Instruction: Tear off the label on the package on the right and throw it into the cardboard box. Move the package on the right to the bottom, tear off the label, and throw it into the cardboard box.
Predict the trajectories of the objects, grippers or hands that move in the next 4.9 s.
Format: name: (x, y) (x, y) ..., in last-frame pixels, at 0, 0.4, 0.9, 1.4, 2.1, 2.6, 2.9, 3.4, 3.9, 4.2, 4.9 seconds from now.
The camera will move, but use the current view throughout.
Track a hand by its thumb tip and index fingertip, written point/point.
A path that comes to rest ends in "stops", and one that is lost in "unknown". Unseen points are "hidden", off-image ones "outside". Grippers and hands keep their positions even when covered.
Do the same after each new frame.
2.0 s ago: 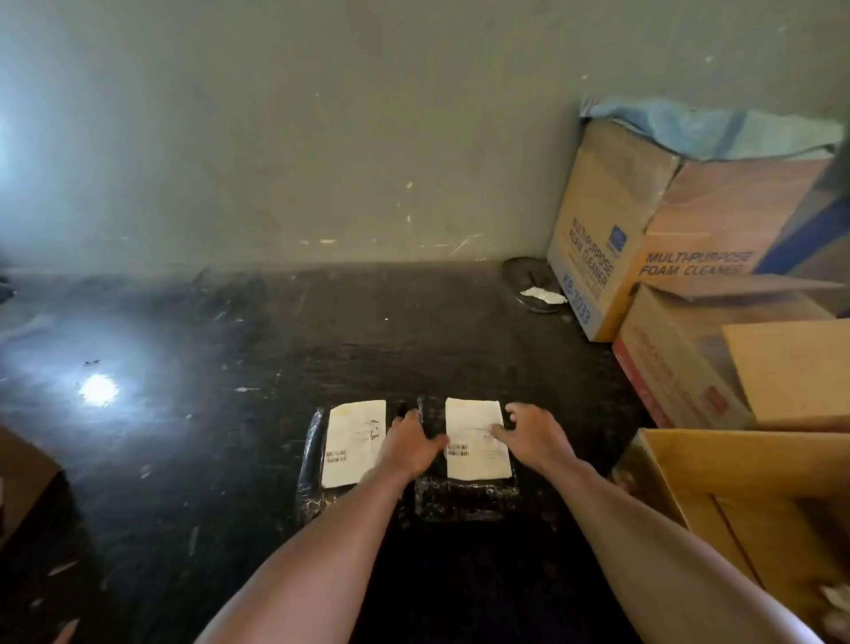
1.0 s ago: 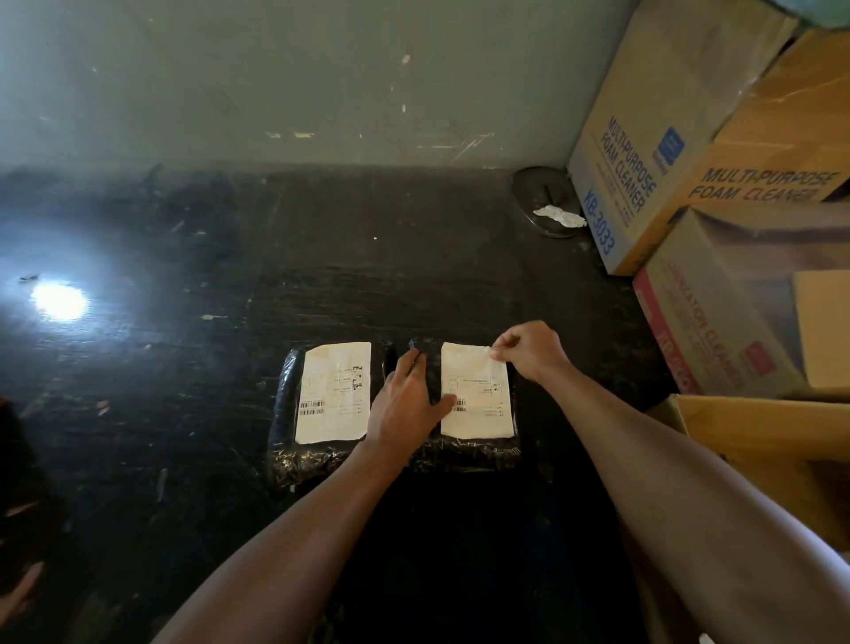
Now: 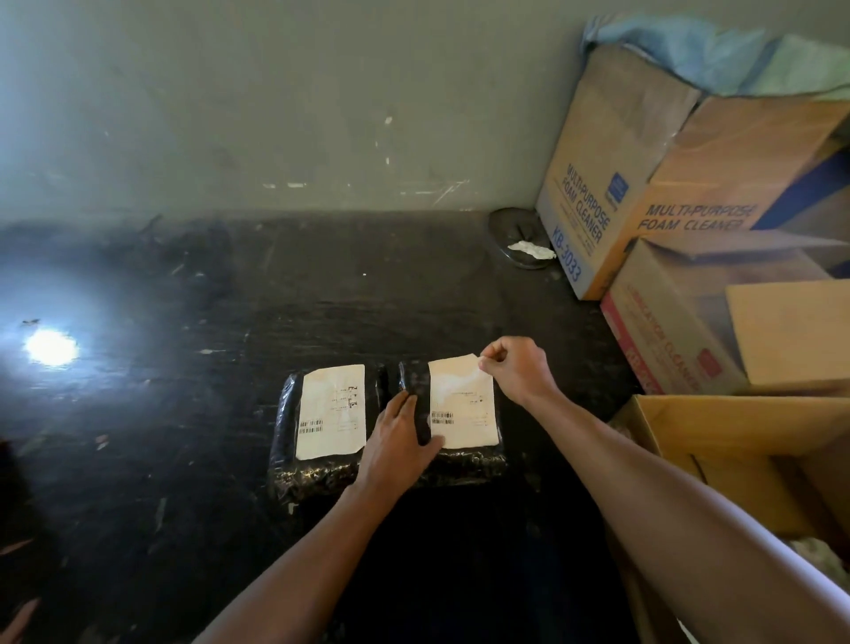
white shipping label: (462, 401) (462, 402) (465, 402) (488, 377) (716, 423) (731, 515) (711, 517) (725, 550) stops
left hand: (443, 434)/(408, 389) (442, 438)/(406, 394) (441, 442)/(413, 395) (439, 458)/(420, 410) (642, 477)/(615, 419) (759, 572)/(694, 470) (752, 567)/(696, 471) (755, 566)/(697, 463) (555, 454)/(499, 401) (462, 439)/(426, 413) (444, 440)/(400, 396)
right hand: (482, 360)/(482, 359) (483, 363)/(485, 362) (492, 364)/(494, 362) (526, 338)/(529, 336) (803, 404)/(807, 403) (791, 497)/(793, 495) (763, 516)/(783, 503) (780, 522)/(797, 506) (680, 443)/(696, 425) (541, 411)/(560, 385) (465, 429)/(504, 399)

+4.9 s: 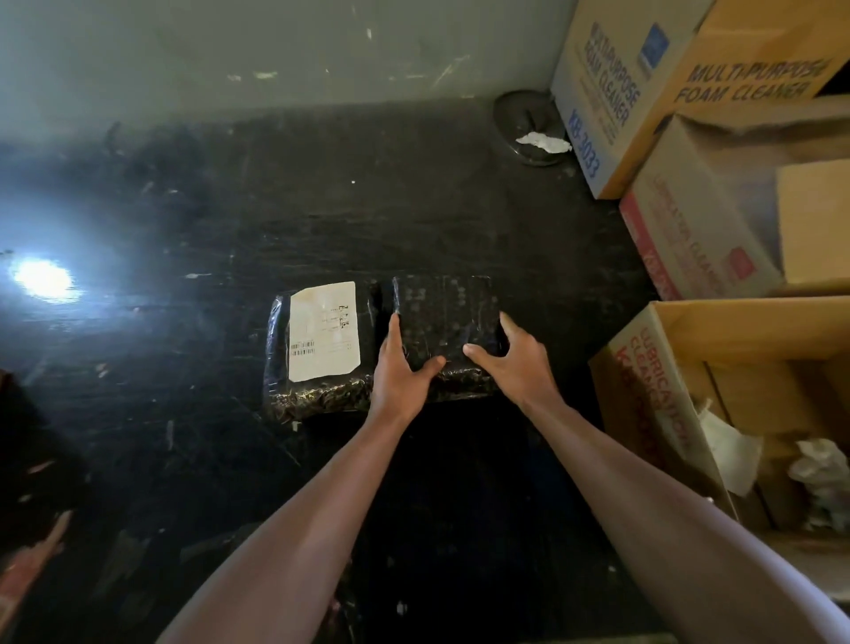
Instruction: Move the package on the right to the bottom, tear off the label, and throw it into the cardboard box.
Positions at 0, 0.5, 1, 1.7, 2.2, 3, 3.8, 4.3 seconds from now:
black plastic-wrapped package: (446, 332) (476, 427) (479, 505) (471, 498) stops
cream shipping label: hidden (450, 340) (450, 340) (450, 340) (450, 340) (447, 338) (452, 342) (466, 325)
left hand: (442, 357)/(394, 313) (468, 466)/(414, 403) (473, 553)/(418, 488) (451, 433)/(421, 384) (450, 360)/(414, 325) (452, 366)/(402, 325) (435, 390)/(411, 345) (431, 398)/(410, 351)
right hand: (464, 345)/(507, 312) (495, 444)/(535, 395) (504, 529)/(535, 471) (485, 410)/(505, 370) (462, 325)/(477, 297) (461, 301)/(458, 302) (475, 309)/(473, 308) (510, 289)/(503, 288)

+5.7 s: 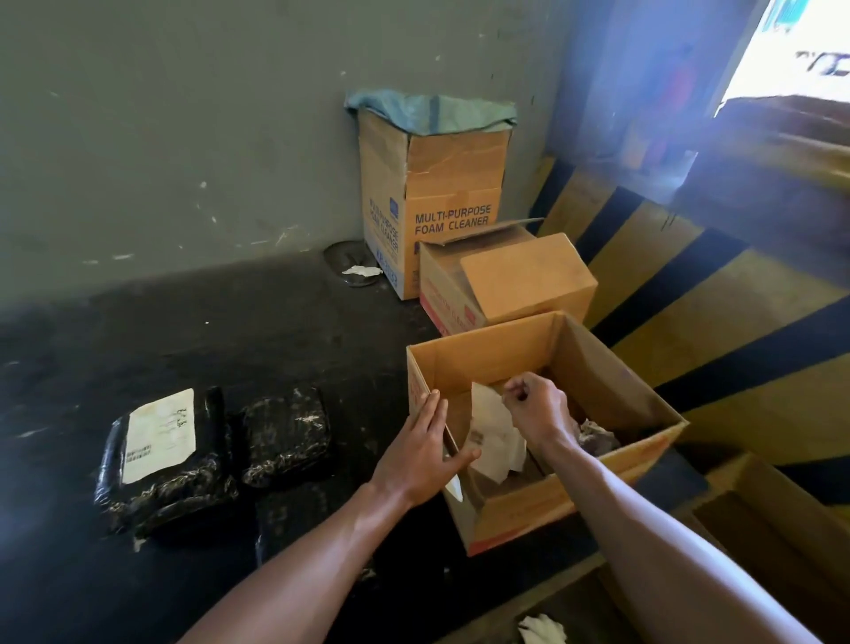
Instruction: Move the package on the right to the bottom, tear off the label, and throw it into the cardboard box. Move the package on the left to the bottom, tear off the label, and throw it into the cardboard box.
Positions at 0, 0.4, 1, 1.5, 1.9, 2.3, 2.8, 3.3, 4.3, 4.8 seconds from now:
small black plastic-wrapped package: (286, 436) (286, 436) (286, 436) (289, 427) (291, 428) (301, 427) (303, 518) (309, 530) (283, 533) (283, 533)
cream shipping label: (493, 430) (504, 446) stops
left hand: (480, 445)/(442, 394) (480, 447)/(442, 393) (297, 432)/(279, 431) (280, 440)/(244, 426) (281, 445)/(239, 425) (287, 445)/(253, 420) (293, 555)/(243, 519) (293, 571)/(249, 535) (127, 462)/(95, 440) (143, 448)/(106, 422)
right hand: (508, 395)/(504, 391) (494, 403)/(511, 388) (351, 375)/(365, 353) (295, 431)/(324, 404) (293, 431)/(326, 398) (303, 431)/(343, 397) (317, 535)/(353, 481) (322, 546)/(361, 489) (166, 418)/(187, 390) (177, 400)/(187, 388)

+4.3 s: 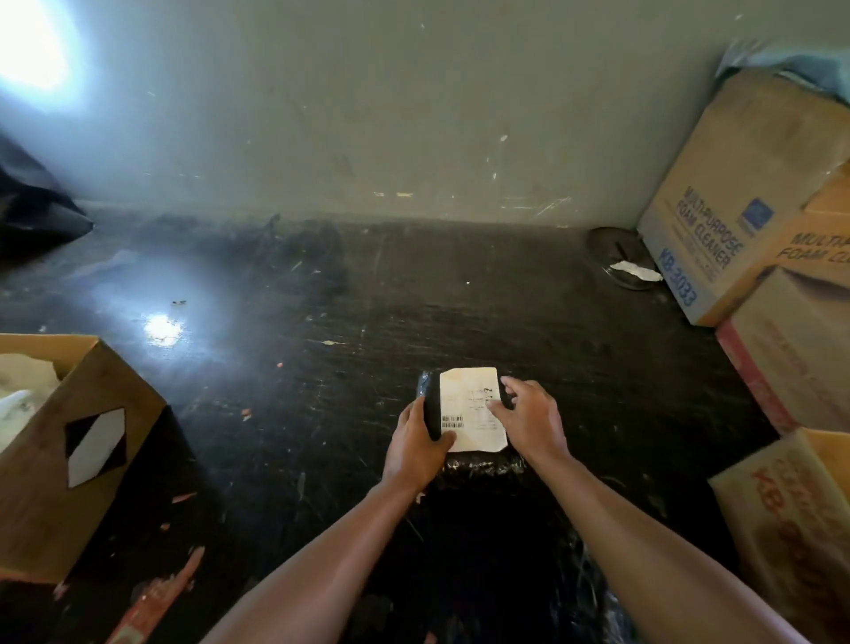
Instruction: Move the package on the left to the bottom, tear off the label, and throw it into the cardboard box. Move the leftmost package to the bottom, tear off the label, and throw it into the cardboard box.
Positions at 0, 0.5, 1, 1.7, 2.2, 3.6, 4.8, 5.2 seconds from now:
white label with handwriting: (471, 409) (473, 411) (470, 411) (471, 415) (515, 371) outside hidden hidden
left hand: (454, 433)/(421, 394) (456, 417)/(421, 375) (457, 421)/(423, 377) (457, 465)/(438, 396) (458, 461)/(437, 399) outside (489, 424)/(439, 398) (453, 433)/(437, 409)
right hand: (490, 401)/(505, 375) (483, 376)/(488, 365) (494, 372)/(492, 371) (500, 371)/(498, 372) (553, 343)/(549, 339) outside (613, 409)/(631, 391) (486, 427)/(523, 399)

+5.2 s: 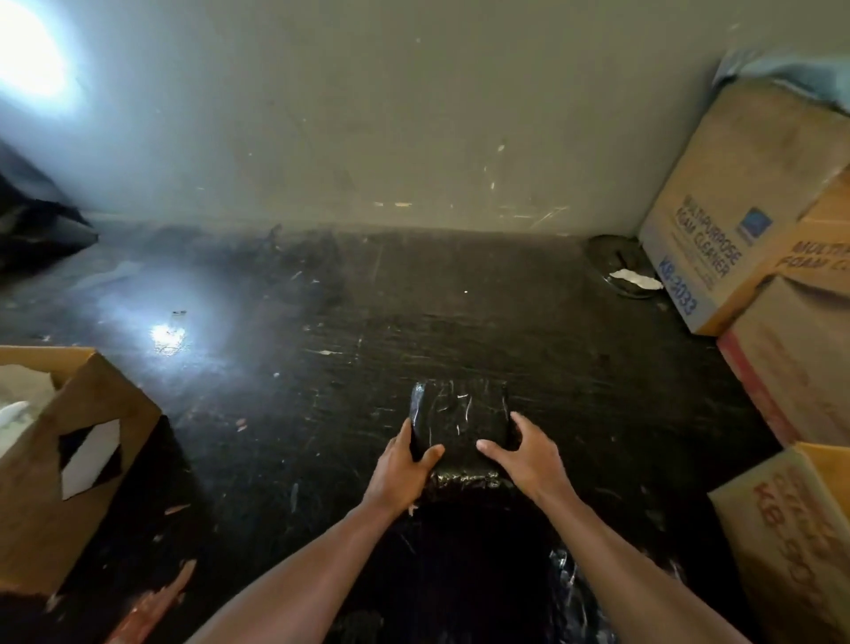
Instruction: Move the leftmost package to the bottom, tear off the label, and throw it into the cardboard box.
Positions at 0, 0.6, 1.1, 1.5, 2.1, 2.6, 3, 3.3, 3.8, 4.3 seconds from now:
large black plastic-wrapped package: (461, 433) (461, 497) (450, 621) (442, 598) stops
white barcode label: hidden (468, 444) (468, 444) (468, 444) (468, 444) (468, 444) (469, 447) (470, 452) (468, 453) (477, 418)
left hand: (444, 447)/(429, 422) (447, 520)/(420, 469) outside/(406, 587) (423, 580)/(405, 532) (445, 464)/(427, 431) (456, 460)/(420, 411) (458, 466)/(423, 414) (459, 466)/(425, 412) (441, 495)/(437, 432) (444, 494)/(439, 434)
right hand: (477, 441)/(516, 412) (465, 523)/(517, 473) outside/(517, 593) (479, 594)/(524, 540) (487, 442)/(511, 411) (483, 419)/(486, 402) (483, 412)/(481, 411) (496, 416)/(493, 416) (497, 417)/(495, 419) (523, 387)/(519, 388)

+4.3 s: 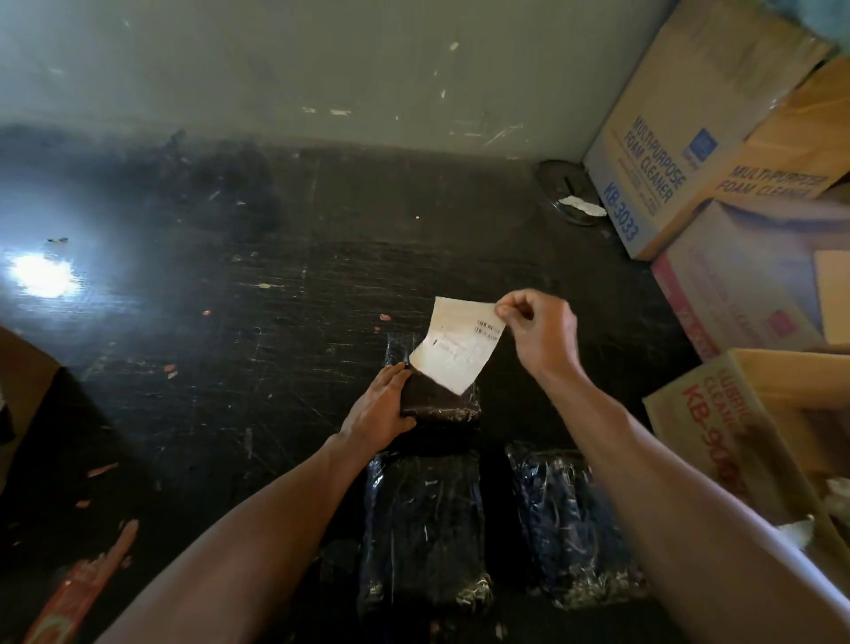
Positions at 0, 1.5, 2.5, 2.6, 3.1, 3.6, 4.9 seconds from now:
flat black plastic-wrapped package: (436, 385) (436, 385) (436, 385) (436, 385) (436, 385) (430, 372) (436, 539)
white barcode label: (458, 343) outside outside hidden hidden hidden hidden
left hand: (414, 422)/(405, 364) outside/(807, 386) (689, 400)/(647, 337) (620, 382)/(575, 325) (409, 381)/(363, 351) (415, 400)/(400, 363) (411, 582)/(366, 512)
right hand: (501, 309)/(497, 310) outside (816, 409)/(834, 404) (764, 382)/(775, 372) (483, 375)/(507, 350) (445, 393)/(482, 367) (464, 588)/(502, 514)

